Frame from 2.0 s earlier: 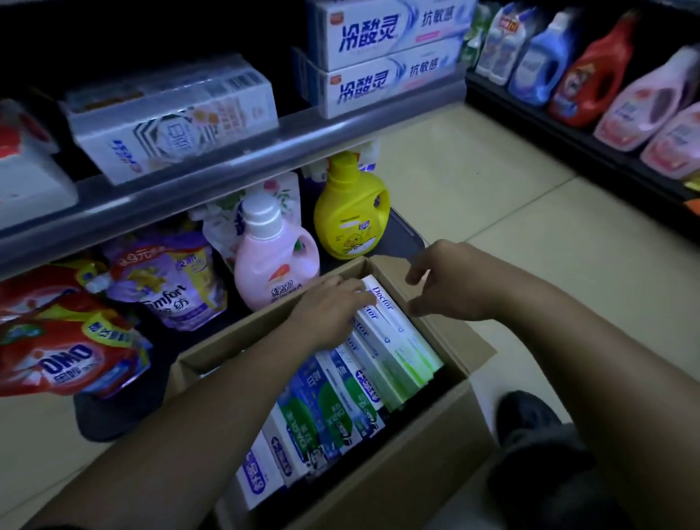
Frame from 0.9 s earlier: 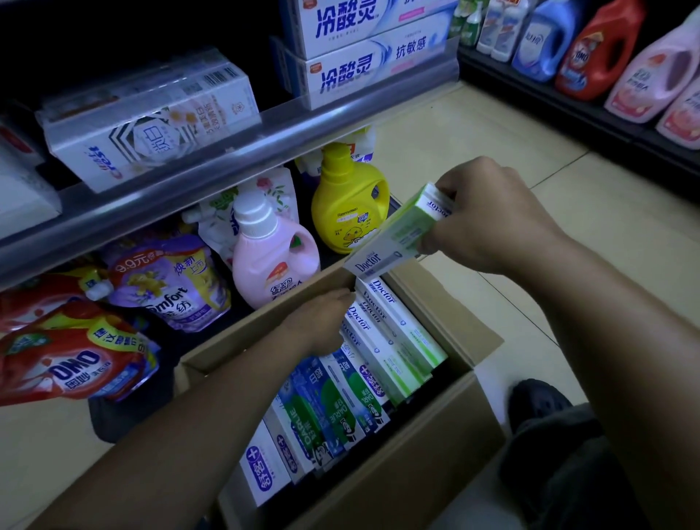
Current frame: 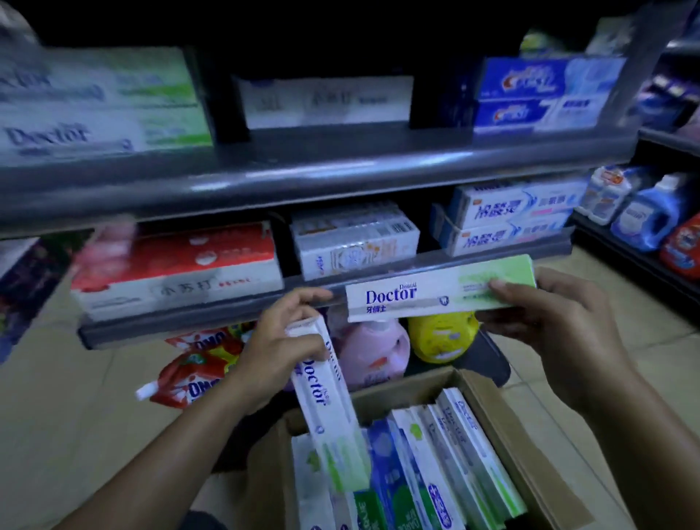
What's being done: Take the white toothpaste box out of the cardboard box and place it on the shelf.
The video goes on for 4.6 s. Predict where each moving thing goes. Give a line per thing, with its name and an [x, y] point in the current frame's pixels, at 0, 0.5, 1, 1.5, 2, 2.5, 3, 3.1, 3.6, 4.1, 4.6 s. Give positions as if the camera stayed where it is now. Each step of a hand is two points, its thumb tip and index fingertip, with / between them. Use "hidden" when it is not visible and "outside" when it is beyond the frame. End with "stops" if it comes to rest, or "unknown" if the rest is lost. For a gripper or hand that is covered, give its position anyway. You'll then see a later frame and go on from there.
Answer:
white and green Doctor toothpaste box: [440, 288] [226, 186] [24, 68] [82, 132] [88, 135] [88, 135] [88, 135] [88, 135] [88, 135] [88, 135] hidden
white and green Doctor toothpaste box: [328, 402] outside outside outside outside outside [44, 73] [59, 79] [79, 84] stops
left hand: [322, 354]/[335, 304] [42, 315]/[92, 198] outside outside outside outside outside outside [9, 122]/outside [105, 231]/[69, 203] [431, 421]/[436, 386]
right hand: [490, 291]/[482, 291] [308, 186]/[316, 157] [143, 92]/[178, 23] [165, 126]/[197, 112] [124, 126]/[163, 90] [137, 154]/[156, 137] [177, 99]/[188, 89] [167, 100]/[194, 79] [183, 111]/[200, 100] [299, 202]/[306, 200] [456, 377]/[464, 372]

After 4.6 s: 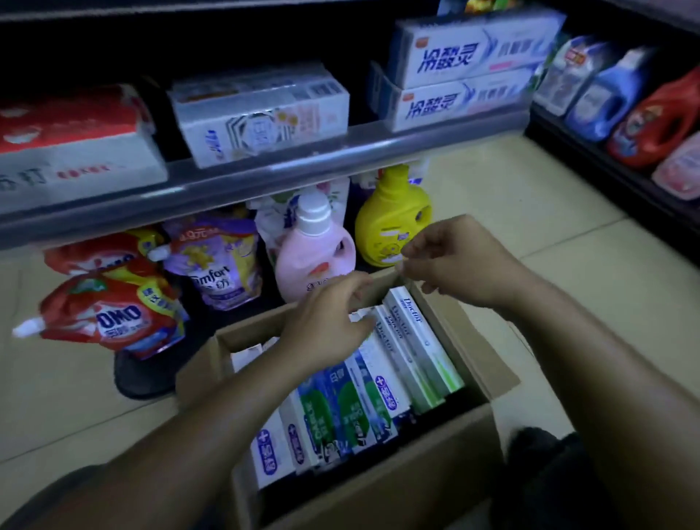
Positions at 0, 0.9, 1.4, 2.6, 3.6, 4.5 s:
white and green Doctor toothpaste box: [425, 339] [425, 357] [399, 240] [396, 189] hidden outside
white and green Doctor toothpaste box: [407, 357] [407, 357] [407, 357] [320, 296] hidden hidden
left hand: [372, 320]/[377, 284] [386, 324]/[400, 310] [358, 276]/[357, 248] [306, 271]/[307, 244] unknown
right hand: [395, 270]/[404, 264] [426, 276]/[439, 282] [416, 257]/[428, 227] [440, 175]/[442, 175] unknown

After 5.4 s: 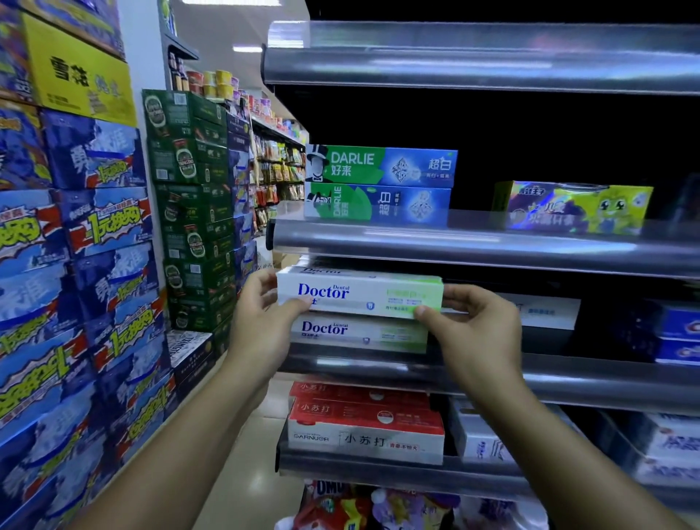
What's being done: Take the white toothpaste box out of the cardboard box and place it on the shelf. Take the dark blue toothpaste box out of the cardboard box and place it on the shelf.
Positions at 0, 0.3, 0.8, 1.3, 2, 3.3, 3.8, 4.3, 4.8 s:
blue and green Darlie toothpaste box: outside outside outside outside outside outside outside [492, 521] [405, 351]
blue and green Darlie toothpaste box: outside outside outside outside outside outside outside [433, 481] [343, 366]
left hand: [305, 296]/[290, 273] [307, 307]/[286, 282] [306, 306]/[300, 288] outside outside outside outside [478, 464]/[475, 428] [362, 320]/[338, 298]
right hand: [415, 308]/[428, 296] [410, 314]/[420, 294] [409, 324]/[419, 306] [530, 513]/[534, 497] outside outside outside/[616, 511] [495, 442]/[496, 412] [452, 447]/[456, 393]

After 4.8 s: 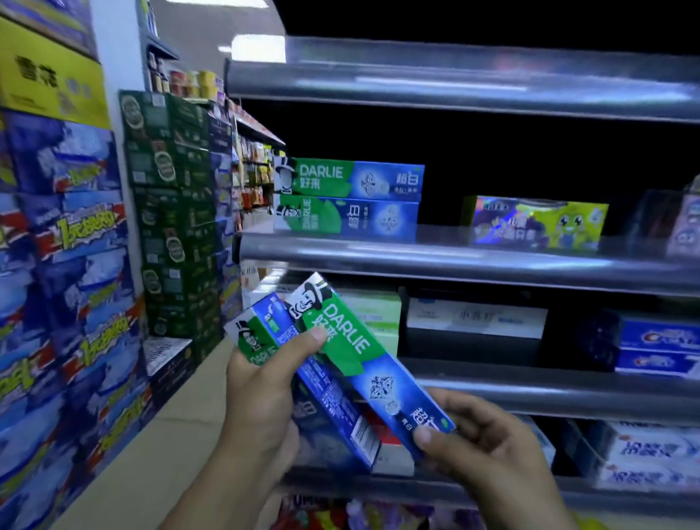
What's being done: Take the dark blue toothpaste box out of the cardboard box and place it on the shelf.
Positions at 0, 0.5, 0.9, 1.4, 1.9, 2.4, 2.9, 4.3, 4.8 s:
blue and green Darlie toothpaste box: [370, 366] [358, 195] [343, 221] [348, 217] stops
blue and green Darlie toothpaste box: [306, 382] [209, 243] [211, 260] [240, 247] [331, 180] [349, 179] [347, 180] hidden hidden
left hand: [325, 337]/[304, 313] [271, 219]/[260, 190] [278, 235]/[264, 231] [243, 130]/[272, 170] [257, 152]/[248, 142] [297, 199]/[269, 185] [298, 191]/[276, 193] outside outside
right hand: [411, 463]/[419, 407] [417, 205]/[438, 178] [405, 205]/[406, 199] [329, 265]/[347, 235] [389, 212]/[423, 187] [401, 192]/[425, 151] [403, 207]/[418, 162] outside outside

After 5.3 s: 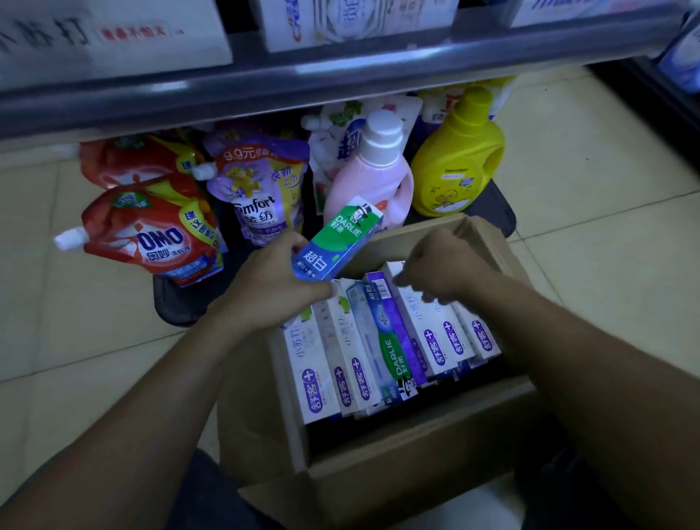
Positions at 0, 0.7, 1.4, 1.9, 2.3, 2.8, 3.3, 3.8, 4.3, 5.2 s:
blue and green Darlie toothpaste box: [337, 240] [311, 207] outside hidden hidden hidden hidden hidden hidden hidden
blue and green Darlie toothpaste box: [385, 341] [388, 307] hidden hidden hidden hidden hidden hidden hidden hidden
left hand: [336, 289]/[315, 260] [324, 245]/[311, 234] outside unknown
right hand: [396, 279]/[417, 287] [364, 314]/[380, 293] unknown

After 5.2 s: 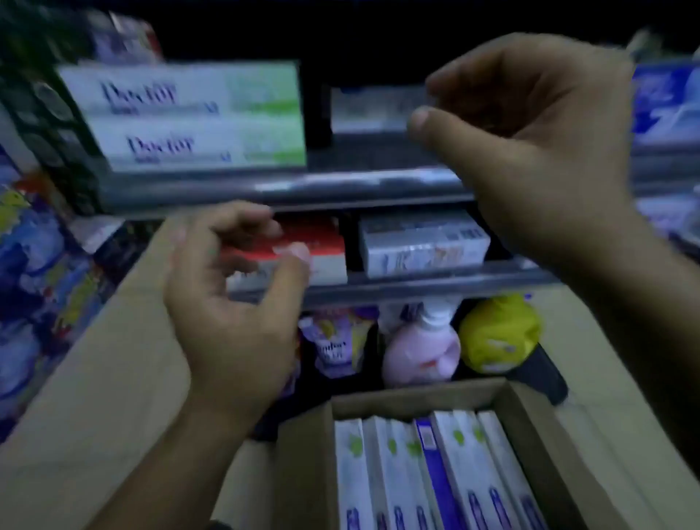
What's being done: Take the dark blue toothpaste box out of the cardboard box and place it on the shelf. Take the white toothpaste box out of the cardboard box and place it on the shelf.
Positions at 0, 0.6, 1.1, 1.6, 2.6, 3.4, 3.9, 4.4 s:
white and purple toothpaste box: [380, 475] [393, 490] [413, 490] [508, 496] [503, 319] hidden hidden hidden
white and purple toothpaste box: [409, 475] [409, 475] [409, 475] [409, 475] [352, 426] hidden hidden outside
left hand: [294, 243]/[272, 220] [421, 507]/[375, 473] outside/[411, 529] outside/[441, 490] [321, 421]/[273, 403] unknown
right hand: [420, 102]/[429, 101] [471, 425]/[471, 422] [493, 507]/[480, 468] [532, 483]/[518, 443] [566, 293]/[565, 275] unknown

